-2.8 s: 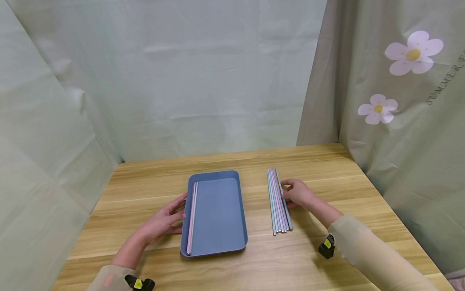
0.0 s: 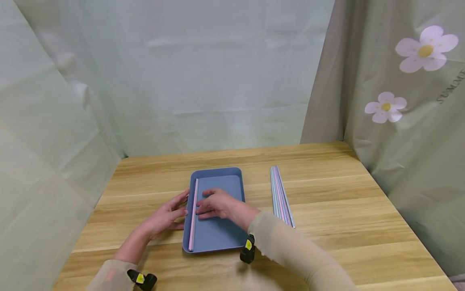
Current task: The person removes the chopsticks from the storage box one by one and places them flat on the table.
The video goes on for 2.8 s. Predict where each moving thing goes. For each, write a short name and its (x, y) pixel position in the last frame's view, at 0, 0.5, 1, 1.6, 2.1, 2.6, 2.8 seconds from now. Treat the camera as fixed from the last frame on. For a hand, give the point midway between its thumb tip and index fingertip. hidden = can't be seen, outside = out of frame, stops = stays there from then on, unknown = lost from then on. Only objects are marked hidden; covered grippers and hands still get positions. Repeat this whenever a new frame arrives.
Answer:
pale green chopstick: (193, 214) (193, 214) (193, 213) (193, 213) (201, 209) (212, 202) (217, 199)
right hand: (192, 200) (193, 202) (192, 201) (187, 206) (193, 199) (203, 191) (207, 189)

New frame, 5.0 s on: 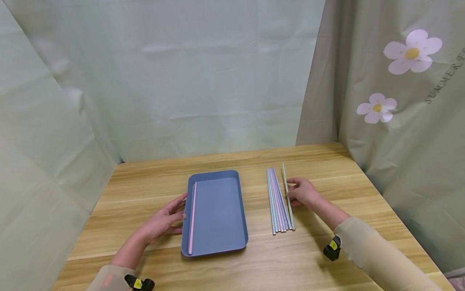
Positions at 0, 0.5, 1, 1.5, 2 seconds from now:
right hand: (279, 189) (277, 190) (275, 180) (250, 180) (214, 193)

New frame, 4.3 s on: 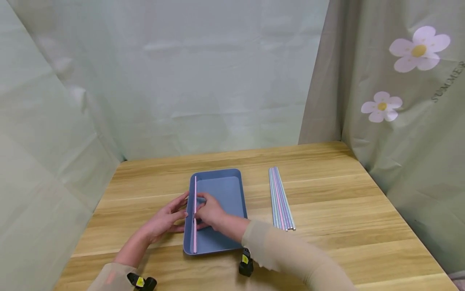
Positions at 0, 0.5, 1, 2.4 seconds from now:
pink chopstick: (195, 215) (207, 205) (224, 197) (291, 192)
right hand: (186, 205) (197, 196) (215, 187) (282, 184)

